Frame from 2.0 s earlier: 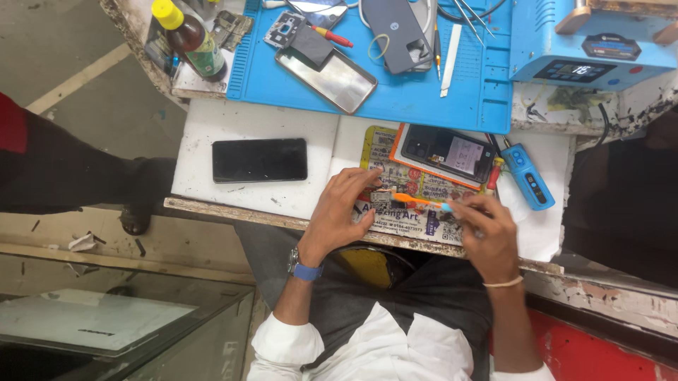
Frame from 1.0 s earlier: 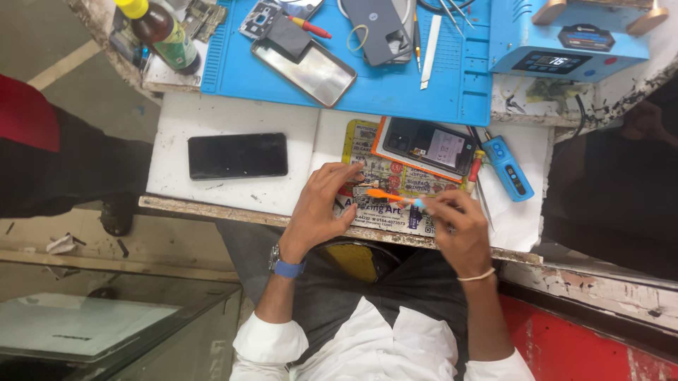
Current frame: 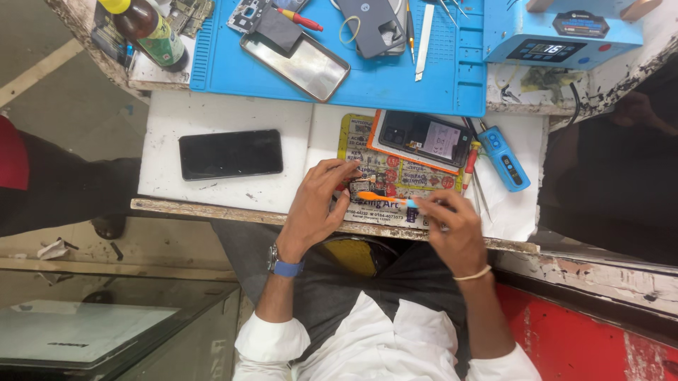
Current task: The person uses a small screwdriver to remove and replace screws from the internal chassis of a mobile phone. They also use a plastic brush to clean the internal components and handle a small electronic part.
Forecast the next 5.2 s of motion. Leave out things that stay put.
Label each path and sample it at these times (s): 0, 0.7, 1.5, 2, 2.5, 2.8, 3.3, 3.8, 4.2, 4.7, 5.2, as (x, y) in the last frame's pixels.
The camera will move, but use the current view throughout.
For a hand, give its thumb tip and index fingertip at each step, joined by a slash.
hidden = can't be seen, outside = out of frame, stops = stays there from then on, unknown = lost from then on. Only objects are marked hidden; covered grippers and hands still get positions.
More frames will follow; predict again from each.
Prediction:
orange and blue toothbrush: (399, 201) (402, 221) (410, 210) (410, 201) (422, 203) (389, 209) (390, 209) (425, 194) (421, 173) (444, 31) (452, 68)
small phone circuit board: (362, 186) (361, 186) (359, 185) (358, 186) (360, 188) (361, 190) (362, 188) (357, 185) (171, 146) (170, 194) (173, 190)
left hand: (343, 194)/(356, 161) (357, 203)/(356, 168) (355, 203)/(355, 165) (356, 205)/(356, 167) (353, 205)/(357, 168) (344, 198)/(356, 166) (347, 199)/(357, 167) (350, 197)/(357, 173) (164, 158)/(150, 153) (180, 214)/(165, 209) (185, 213)/(173, 204)
right hand: (428, 211)/(414, 196) (420, 240)/(414, 221) (427, 234)/(421, 212) (440, 219)/(427, 198) (448, 219)/(434, 197) (418, 224)/(403, 208) (418, 223)/(401, 205) (447, 208)/(442, 191) (439, 193)/(433, 171) (451, 72)/(441, 36) (418, 169)/(434, 123)

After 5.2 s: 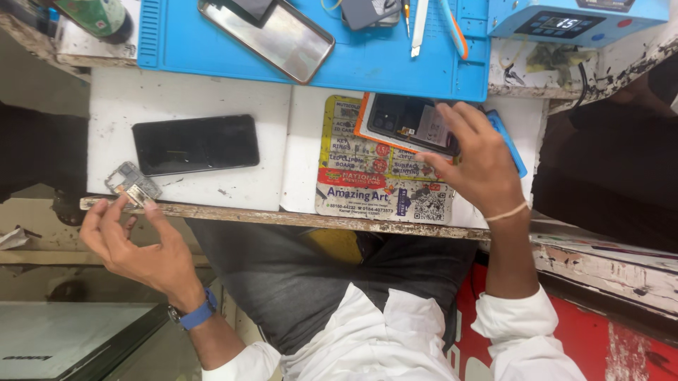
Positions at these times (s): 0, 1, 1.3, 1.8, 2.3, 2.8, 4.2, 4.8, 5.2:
opened phone with exposed battery: (411, 121) (394, 183) (403, 182) (403, 182) (403, 182) (403, 182) (403, 182) (398, 183) (387, 192)
flat orange and white box: (404, 127) (387, 184) (395, 184) (395, 184) (395, 184) (395, 184) (395, 184) (399, 176) (379, 173)
red screwdriver with yellow cap: (473, 150) (473, 150) (473, 150) (475, 148) (472, 144) (473, 146) (470, 149) (499, 149) (429, 165)
left hand: (150, 210)/(134, 201) (336, 196)/(333, 183) (420, 140)/(420, 131) (478, 53)/(476, 48) (467, 50)/(467, 51) (456, 44)/(473, 40) (467, 49)/(476, 42) (376, 145)/(371, 138) (357, 185)/(348, 179)
right hand: (418, 158)/(439, 106) (402, 217)/(416, 162) (471, 157)/(487, 146) (472, 155)/(481, 144) (467, 158)/(480, 149) (470, 160)/(480, 150) (471, 162)/(479, 153) (493, 160)/(515, 135) (414, 176)/(469, 146)

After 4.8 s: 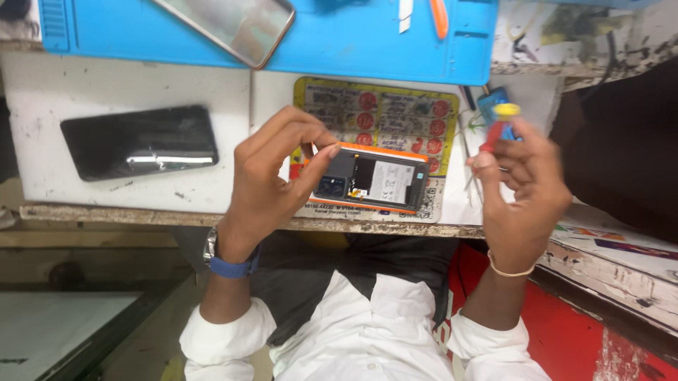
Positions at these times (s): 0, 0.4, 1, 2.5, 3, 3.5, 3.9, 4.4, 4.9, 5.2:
red screwdriver with yellow cap: (489, 143) (392, 165) (387, 167) (337, 205) (339, 202) (334, 203) (305, 212) (282, 218) stops
left hand: (334, 146)/(327, 140) (323, 181)/(312, 176) (313, 188)/(305, 180) (328, 201)/(321, 196) (318, 202)/(319, 192) (317, 206)/(320, 193) (315, 204)/(318, 190) (322, 214)/(317, 186) (336, 209)/(332, 147) (336, 200)/(330, 143)
right hand: (482, 155)/(510, 125) (389, 172)/(452, 141) (385, 176)/(447, 150) (350, 203)/(387, 194) (351, 200)/(390, 195) (350, 201)/(383, 195) (340, 205)/(351, 202) (332, 200)/(327, 205) (323, 211)/(331, 205) (323, 207)/(337, 201)

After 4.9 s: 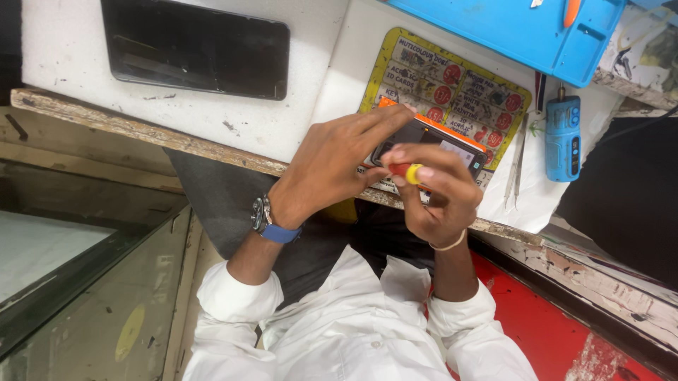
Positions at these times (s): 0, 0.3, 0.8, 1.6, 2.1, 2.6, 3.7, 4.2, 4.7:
red screwdriver with yellow cap: (399, 169) (406, 166) (414, 155) (414, 163) (417, 161) (406, 166) (548, 182) (563, 178) (505, 172)
left hand: (387, 178)/(410, 109) (387, 169)/(407, 105) (392, 174)/(411, 104) (392, 176)/(412, 104) (393, 177)/(410, 106) (387, 172)/(417, 104) outside (579, 4)/(575, 9) (603, 12)/(602, 15)
right hand: (391, 175)/(422, 168) (395, 170)/(433, 164) (404, 160)/(451, 150) (397, 169)/(448, 163) (394, 170)/(450, 160) (388, 168)/(429, 169) (514, 180)/(598, 182) (531, 179)/(603, 180) (487, 186)/(534, 153)

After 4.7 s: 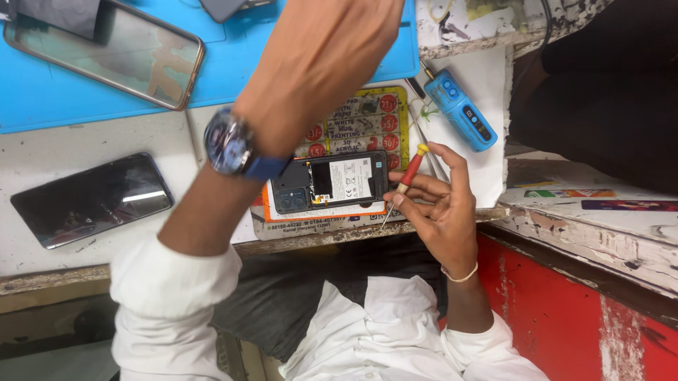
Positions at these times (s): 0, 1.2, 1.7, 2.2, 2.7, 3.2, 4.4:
opened phone with exposed battery: (328, 182) (328, 182) (310, 186) stops
red screwdriver with yellow cap: (409, 175) (424, 194) (421, 186) (422, 179) (429, 168) (414, 174) (393, 187)
left hand: (368, 22)/(367, 26) (363, 202)/(353, 197) (366, 203)/(356, 196) (356, 202)/(358, 191) (364, 198)/(357, 190) (350, 194)/(354, 179) (344, 197)/(351, 180)
right hand: (398, 195)/(430, 145) (397, 198)/(469, 185) (394, 191)/(462, 177) (396, 184)/(462, 174) (396, 180)/(472, 160) (388, 180)/(450, 170) (375, 186)/(417, 180)

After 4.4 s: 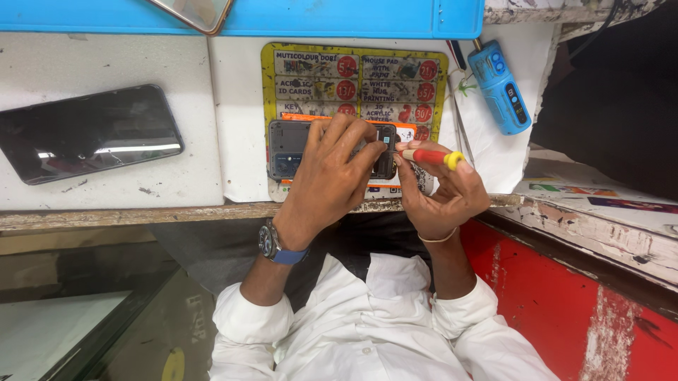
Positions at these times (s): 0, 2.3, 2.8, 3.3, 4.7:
red screwdriver with yellow cap: (426, 157) (409, 151) (415, 141) (404, 151) (441, 146)
right hand: (402, 156)/(458, 149) (389, 156)/(434, 151) (397, 153)/(445, 136) (387, 153)/(430, 145) (415, 147)/(482, 132)

